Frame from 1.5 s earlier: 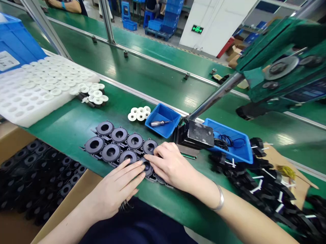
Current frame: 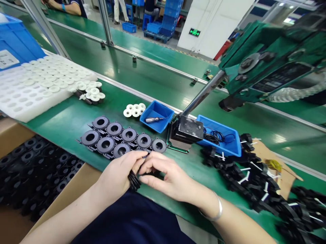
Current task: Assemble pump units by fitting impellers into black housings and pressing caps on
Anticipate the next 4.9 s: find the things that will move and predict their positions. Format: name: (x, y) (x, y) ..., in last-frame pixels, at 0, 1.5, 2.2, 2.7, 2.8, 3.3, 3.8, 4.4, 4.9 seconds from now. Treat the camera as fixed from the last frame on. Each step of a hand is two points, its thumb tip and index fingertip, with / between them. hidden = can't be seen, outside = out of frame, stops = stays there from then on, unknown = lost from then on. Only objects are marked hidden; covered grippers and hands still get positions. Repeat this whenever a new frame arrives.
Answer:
bundle of black rubber O-rings: (134, 180) (137, 197) (138, 196) (131, 183) (128, 184) (185, 172) (221, 138) (215, 134) (215, 134)
left hand: (139, 161)/(146, 154) (147, 180)/(157, 170) (146, 180)/(156, 170) (137, 165)/(147, 155) (134, 166)/(145, 157) (190, 167)/(196, 175) (233, 137)/(228, 132) (188, 129)/(183, 117) (109, 159)/(113, 128)
right hand: (144, 179)/(144, 175) (166, 165)/(160, 157) (168, 179)/(160, 171) (150, 177)/(160, 146) (149, 180)/(161, 146) (175, 177)/(179, 154) (175, 177)/(174, 159) (177, 173)/(177, 159) (150, 176)/(154, 149)

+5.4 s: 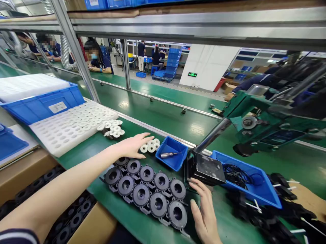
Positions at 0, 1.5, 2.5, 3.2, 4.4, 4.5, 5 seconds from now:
bunch of white-topped impellers: (150, 146) (123, 195) (143, 205) (141, 205) (155, 208) (156, 207) (156, 204)
left hand: (143, 156)/(153, 138) (114, 179)/(134, 167) (149, 236)/(148, 180) (148, 243)/(146, 185) outside/(136, 179) (166, 239)/(136, 179) (161, 225)/(139, 179)
right hand: (192, 202)/(190, 186) (192, 204)/(188, 196) (158, 228)/(156, 192) (154, 213)/(155, 186) (171, 193)/(148, 183) (171, 190)/(147, 185) (169, 185)/(147, 187)

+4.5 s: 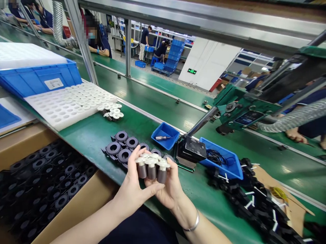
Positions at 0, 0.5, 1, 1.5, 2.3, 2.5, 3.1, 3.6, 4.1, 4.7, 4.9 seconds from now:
bunch of white-topped impellers: (153, 168) (152, 167) (151, 167) (145, 164) (108, 164) (96, 157) (98, 155) (102, 157) (108, 152) (103, 153) (104, 152)
white-topped impeller: hidden hidden hidden hidden (124, 161) (126, 130) (122, 134) stops
white-topped impeller: hidden hidden hidden hidden hidden hidden hidden (117, 155) (128, 137) (135, 137) (132, 141)
left hand: (161, 183)/(138, 147) (157, 178)/(141, 148) (155, 177)/(140, 149) (154, 179)/(135, 148) (110, 175)/(116, 147) (95, 165)/(106, 142) (109, 159)/(105, 140) (110, 161)/(114, 147) (108, 151)/(110, 144) (106, 150)/(108, 144) (109, 152)/(110, 144)
right hand: (166, 155)/(146, 152) (164, 153)/(146, 154) (161, 155)/(146, 157) (158, 154)/(144, 150) (120, 157)/(122, 147) (119, 129)/(124, 128) (98, 164)/(93, 147) (112, 163)/(107, 153) (131, 126)/(125, 129) (134, 140)/(132, 134) (127, 145)/(124, 130)

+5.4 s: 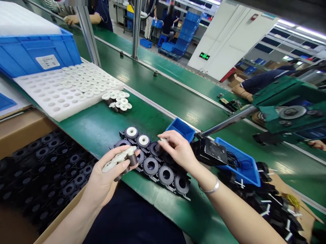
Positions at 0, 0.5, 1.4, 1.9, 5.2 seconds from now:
bunch of white-topped impellers: (121, 161) (133, 163) (141, 166) (144, 164) (122, 146)
white-topped impeller: hidden (149, 158) (173, 156) stops
white-topped impeller: hidden hidden (144, 163) (147, 163) (185, 164)
left hand: (131, 157)/(128, 147) (147, 165)/(140, 150) (157, 168)/(149, 157) (158, 167)/(153, 155) (126, 114)/(116, 113)
right hand: (160, 141)/(159, 137) (155, 166)/(149, 149) (176, 156)/(170, 148) (173, 167)/(171, 149) unknown

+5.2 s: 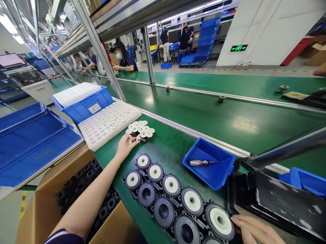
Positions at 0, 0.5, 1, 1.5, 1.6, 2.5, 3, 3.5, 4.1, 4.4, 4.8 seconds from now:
pair of white-topped impellers: (132, 138) (137, 138) (133, 143) (123, 169) (123, 181) (144, 217) (128, 199) (128, 205) (141, 193) (142, 194) (143, 196)
left hand: (139, 141)/(131, 141) (144, 141)/(140, 136) (140, 143)/(138, 135) (124, 162)/(132, 152) (123, 169)/(135, 162) outside/(161, 194) (132, 191)/(144, 178) (134, 207)/(142, 185) (151, 203)/(140, 185) (162, 202)/(165, 194) (148, 169)/(150, 155)

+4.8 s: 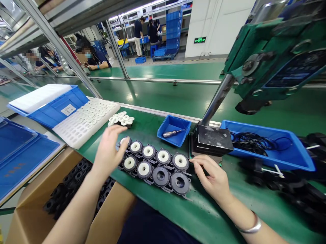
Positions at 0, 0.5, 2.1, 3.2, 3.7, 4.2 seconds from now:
white-topped impeller: hidden hidden (172, 155) (179, 178) (176, 177) (150, 157)
white-topped impeller: hidden hidden (182, 165) (191, 186) (188, 183) (201, 166)
left hand: (128, 139)/(127, 129) (128, 127)/(126, 115) unknown
right hand: (195, 163)/(190, 163) (178, 146)/(175, 133) (168, 147)/(162, 136) (201, 210)/(191, 170) (196, 204)/(187, 176) (198, 174)/(197, 164)

